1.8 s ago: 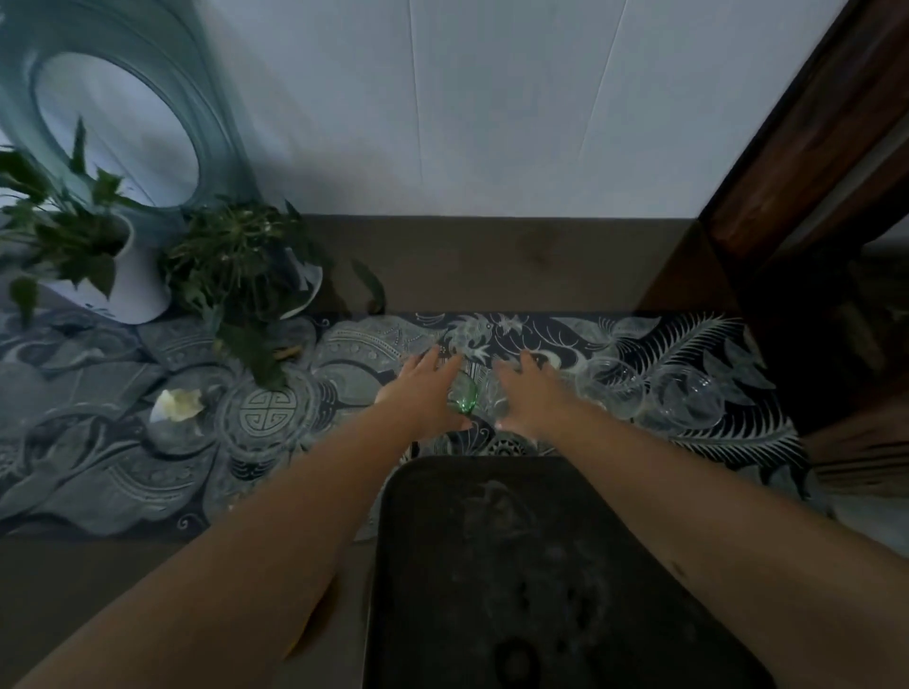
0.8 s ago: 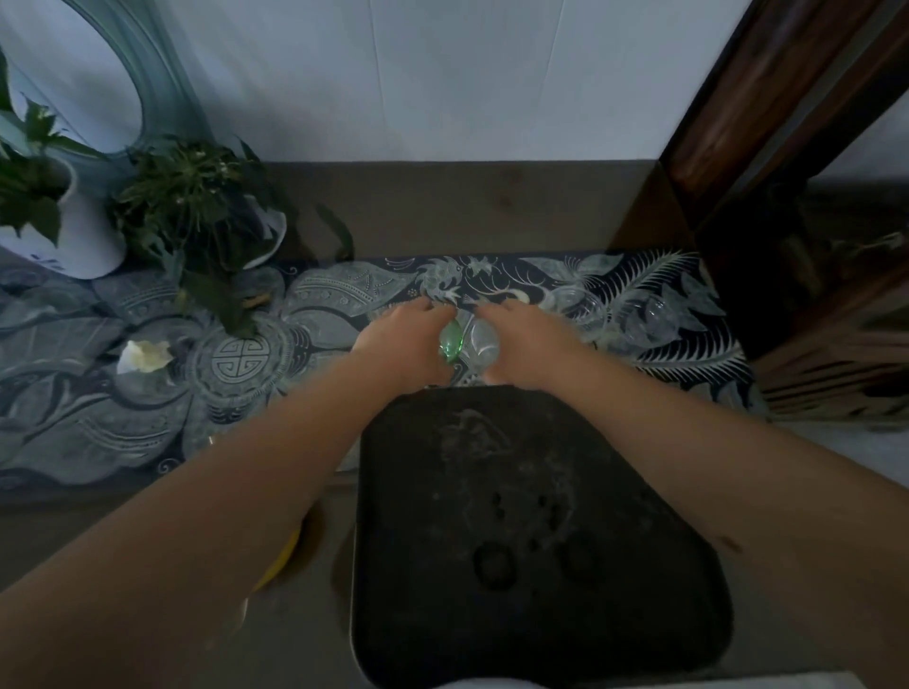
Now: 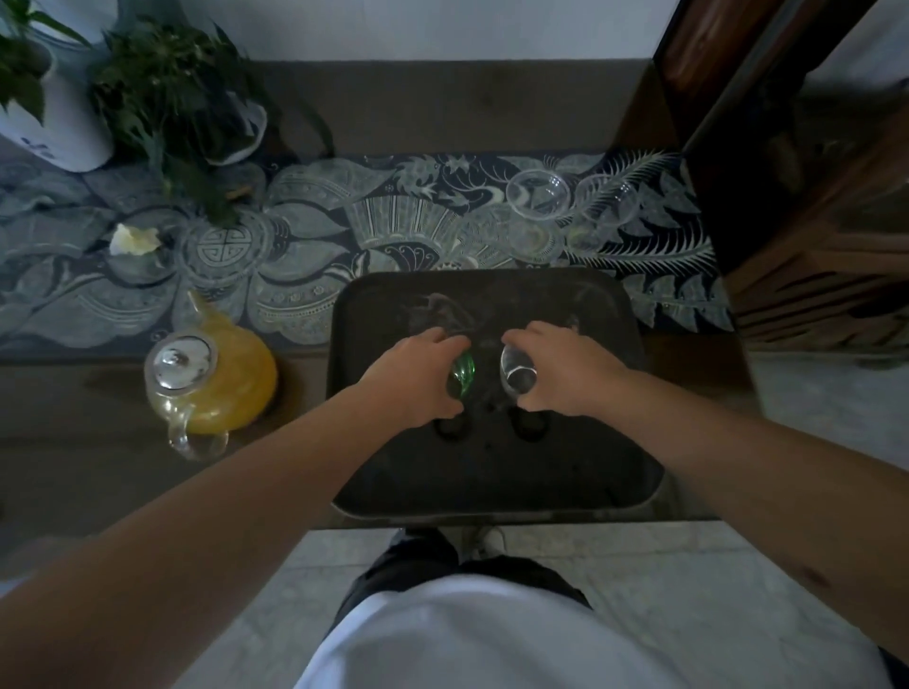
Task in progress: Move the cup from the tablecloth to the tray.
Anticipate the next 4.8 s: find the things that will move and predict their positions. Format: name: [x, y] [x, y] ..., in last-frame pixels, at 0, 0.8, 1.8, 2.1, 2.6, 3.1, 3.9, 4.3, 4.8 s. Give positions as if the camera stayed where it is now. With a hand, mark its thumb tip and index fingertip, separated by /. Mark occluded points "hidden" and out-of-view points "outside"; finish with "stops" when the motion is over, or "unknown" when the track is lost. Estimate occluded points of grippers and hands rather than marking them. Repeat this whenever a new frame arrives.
green glass cup: [453, 375] [471, 409] [470, 411] [459, 412] stops
clear swirled glass cup: [523, 371] [533, 410] [536, 412] [546, 410] stops
clear plastic cup: [535, 203] [535, 203] [535, 203] [535, 203] [535, 203] [535, 203] [553, 199] [530, 216] [469, 288]
clear plastic cup: [602, 209] [602, 209] [602, 209] [602, 209] [602, 209] [602, 209] [593, 201] [572, 215] [531, 292]
left hand: [459, 407]/[467, 333] [478, 441]/[485, 370] [479, 459]/[481, 347] [485, 423]/[465, 315] [503, 295]/[488, 208] [558, 227]/[559, 141] [550, 225]/[569, 162] [529, 241]/[545, 170] [473, 324]/[485, 257]
right hand: [517, 398]/[503, 332] [525, 441]/[518, 369] [527, 453]/[523, 367] [507, 430]/[539, 341] [548, 310]/[595, 236] [584, 217]/[598, 152] [589, 230]/[586, 172] [570, 243]/[562, 174] [521, 332]/[514, 260]

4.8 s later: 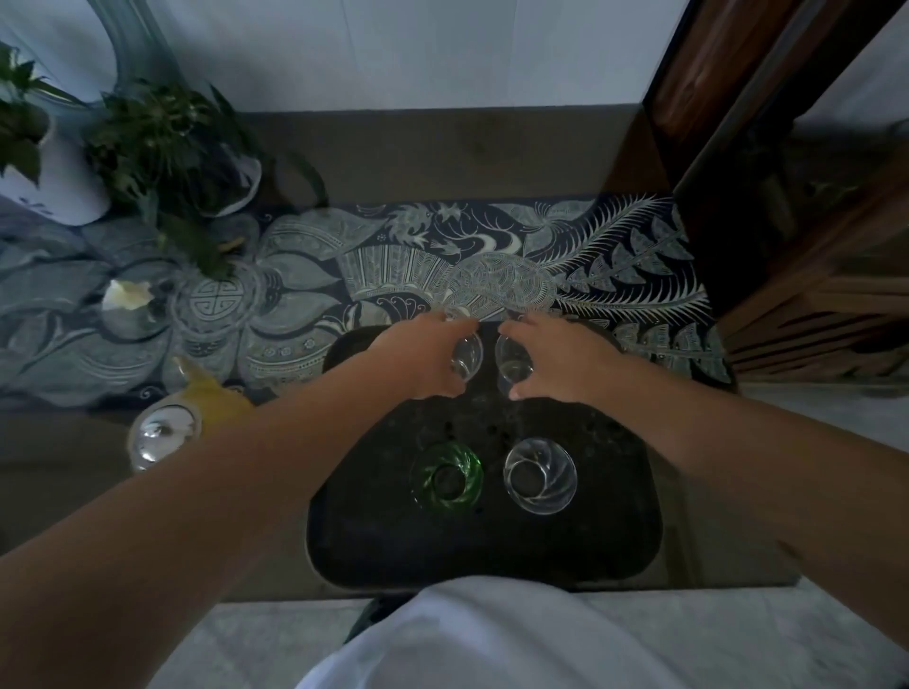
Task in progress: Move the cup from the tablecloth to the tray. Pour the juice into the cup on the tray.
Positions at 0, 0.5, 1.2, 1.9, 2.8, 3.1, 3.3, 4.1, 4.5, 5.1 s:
clear plastic cup: [457, 349] [456, 373] [456, 372] [445, 375] stops
glass teapot with metal lid: [186, 429] [186, 429] [186, 429] [186, 429] [186, 429] [186, 429] [181, 443] [193, 450] [195, 453] [214, 443]
left hand: [461, 390]/[473, 319] [463, 408]/[469, 340] [467, 415]/[467, 326] [474, 394]/[437, 312] [205, 450]/[148, 395] [157, 454]/[140, 402] [156, 451]/[152, 402] [180, 447]/[178, 427] [183, 446]/[179, 423] [181, 427]/[196, 399]
right hand: [509, 399]/[502, 322] [508, 410]/[502, 334] [508, 406]/[510, 327] [504, 396]/[522, 308] [228, 493]/[236, 420] [171, 516]/[200, 497] [147, 503]/[157, 522] [197, 473]/[189, 507] [203, 473]/[194, 505] [230, 462]/[211, 504]

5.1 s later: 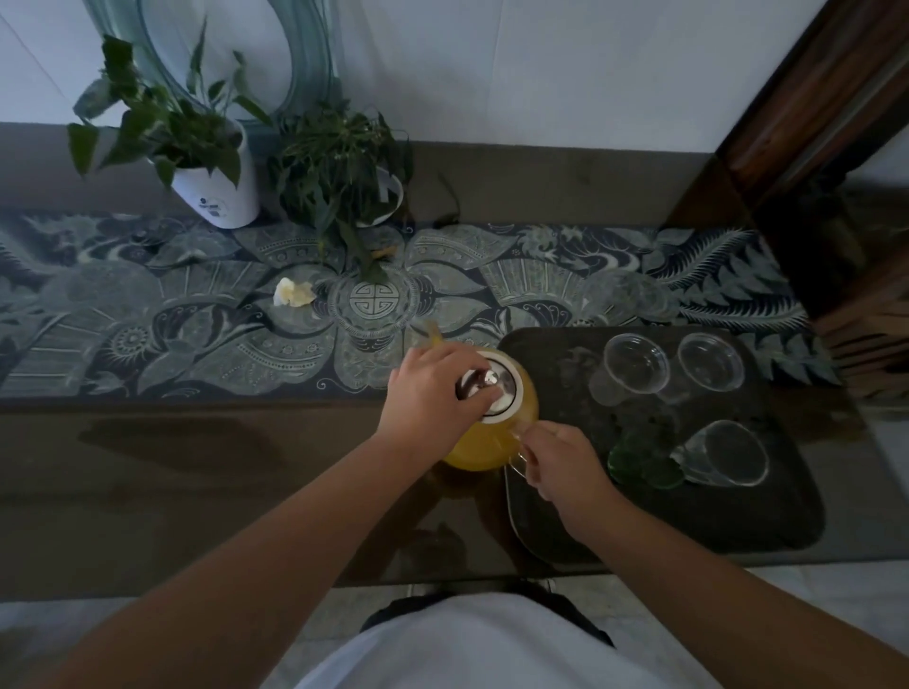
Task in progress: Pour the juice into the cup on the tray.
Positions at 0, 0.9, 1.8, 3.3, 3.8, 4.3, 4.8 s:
glass teapot with metal lid: [486, 412] [781, 391] [814, 391] [814, 402] [814, 399] [824, 403] [829, 407]
left hand: [496, 389]/[487, 368] [849, 353]/[813, 336] [849, 353]/[820, 350] [815, 354]/[802, 368] [808, 350]/[795, 368] [813, 354]/[799, 370] [812, 362]/[795, 363]
right hand: [518, 425]/[531, 456] [855, 398]/outside [870, 384]/outside [871, 382]/outside [869, 376]/outside [877, 379]/outside [881, 377]/outside

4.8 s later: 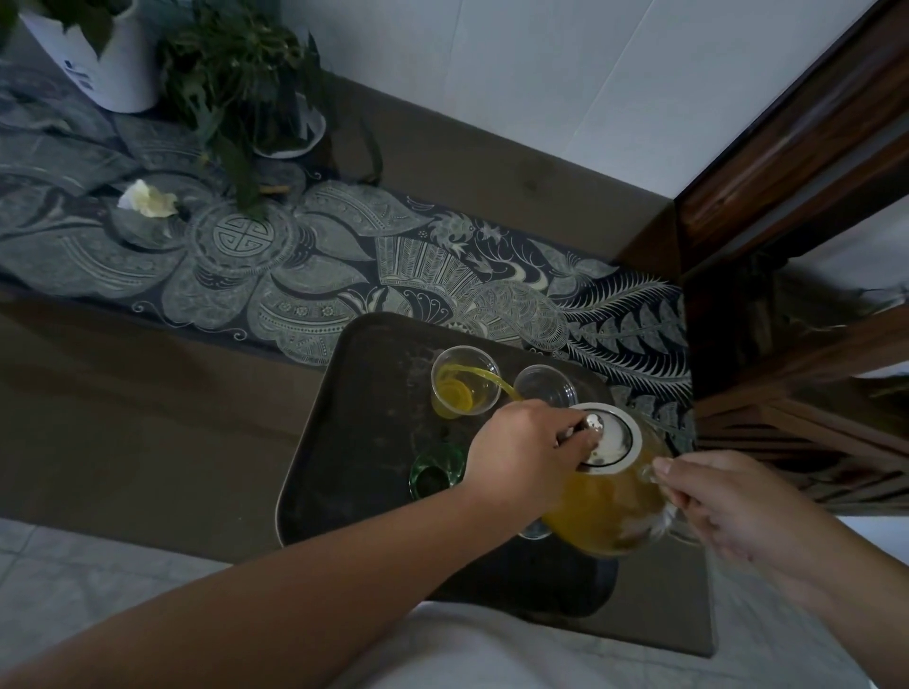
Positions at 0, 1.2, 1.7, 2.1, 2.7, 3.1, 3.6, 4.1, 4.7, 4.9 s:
glass teapot with metal lid: [605, 479] [617, 495] [619, 496] [617, 493] [617, 492] [615, 493] [613, 493] [611, 491] [605, 491] [602, 486]
left hand: [592, 425]/[586, 423] [607, 440]/[603, 431] [609, 440]/[607, 432] [605, 438]/[602, 430] [604, 437]/[599, 432] [602, 438]/[598, 431] [600, 436]/[594, 427] [595, 434]/[593, 439] [592, 434]/[587, 450] [588, 431]/[585, 435]
right hand: [649, 461]/[680, 503] [663, 474]/[695, 518] [664, 477]/[701, 524] [660, 472]/[698, 523] [657, 471]/[691, 517] [656, 471]/[691, 519] [655, 469]/[688, 519] [650, 460]/[679, 511] [645, 463]/[673, 513] [641, 460]/[670, 507]

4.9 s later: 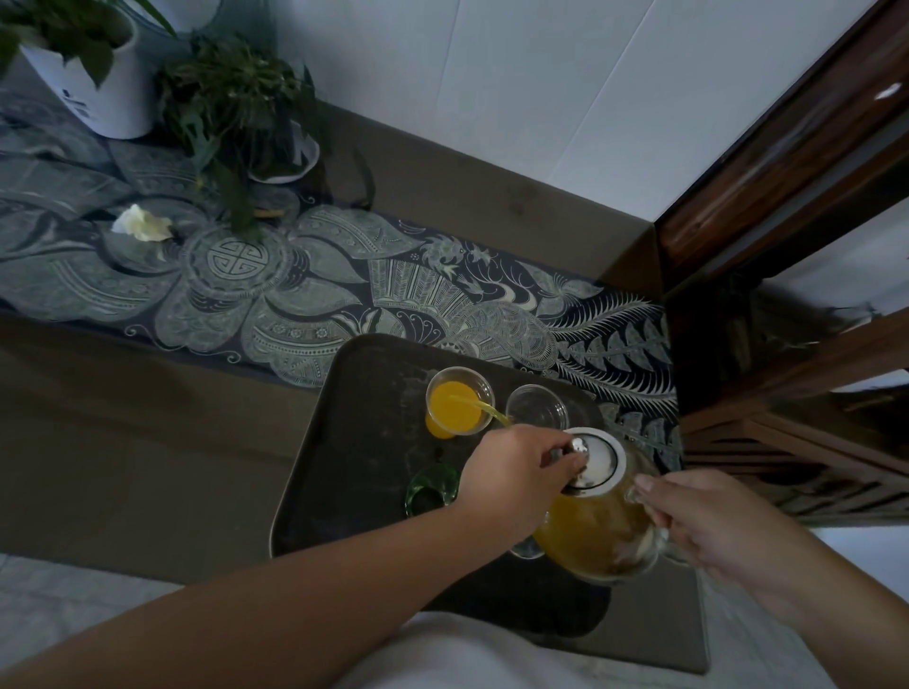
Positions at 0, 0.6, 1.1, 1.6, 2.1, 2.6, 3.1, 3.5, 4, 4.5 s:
glass teapot with metal lid: [595, 504] [586, 500] [586, 491] [593, 491] [655, 518] [693, 511] [679, 495] [672, 491] [669, 494] [676, 500]
left hand: [581, 450]/[577, 454] [579, 447]/[577, 426] [587, 443]/[584, 419] [608, 450]/[604, 435] [669, 470]/[663, 455] [684, 471]/[682, 447] [658, 456]/[652, 432] [653, 451]/[648, 434] [649, 449]/[645, 440] [653, 453]/[646, 462]
right hand: [632, 478]/[660, 523] [626, 481]/[657, 524] [631, 485]/[658, 531] [635, 506]/[663, 550] [703, 528]/[743, 577] [729, 501]/[773, 543] [710, 479]/[745, 512] [704, 474]/[736, 504] stops

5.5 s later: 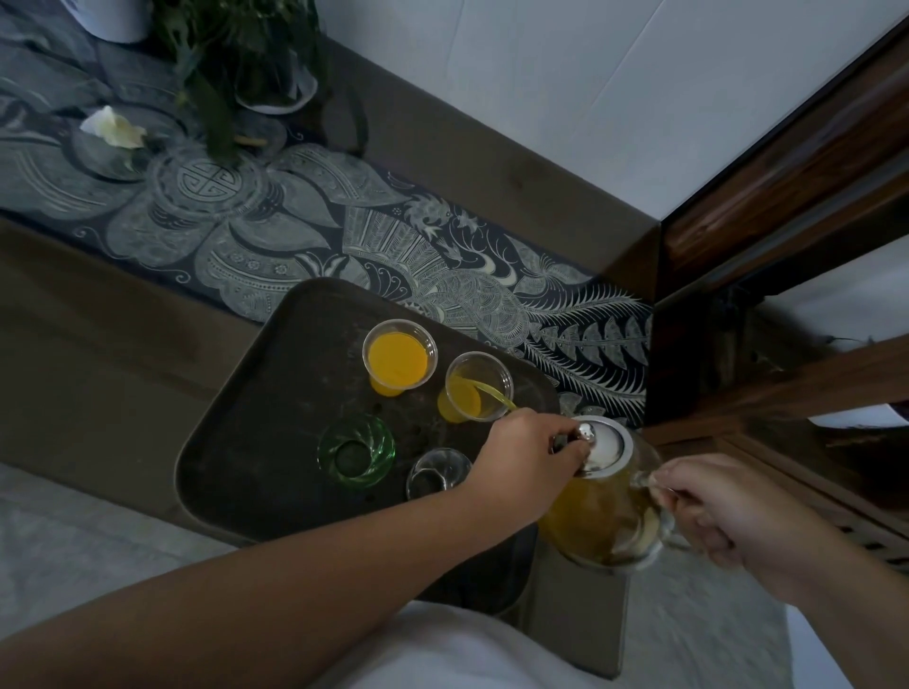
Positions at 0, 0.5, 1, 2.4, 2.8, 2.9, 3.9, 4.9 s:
glass teapot with metal lid: [602, 493] [602, 498] [607, 498] [620, 512] [620, 510] [619, 509] [602, 512] [577, 509]
left hand: [585, 437]/[586, 442] [584, 437]/[587, 440] [585, 436]/[588, 443] [597, 445]/[602, 444] [594, 443]/[600, 442] [593, 442]/[599, 441] [579, 445]/[588, 439] [564, 450]/[567, 452]
right hand: [657, 483]/[674, 506] [655, 483]/[669, 508] [654, 481]/[667, 512] [664, 487]/[677, 523] [662, 483]/[676, 520] [660, 480]/[673, 517] [643, 482]/[656, 521] [622, 500]/[628, 536]

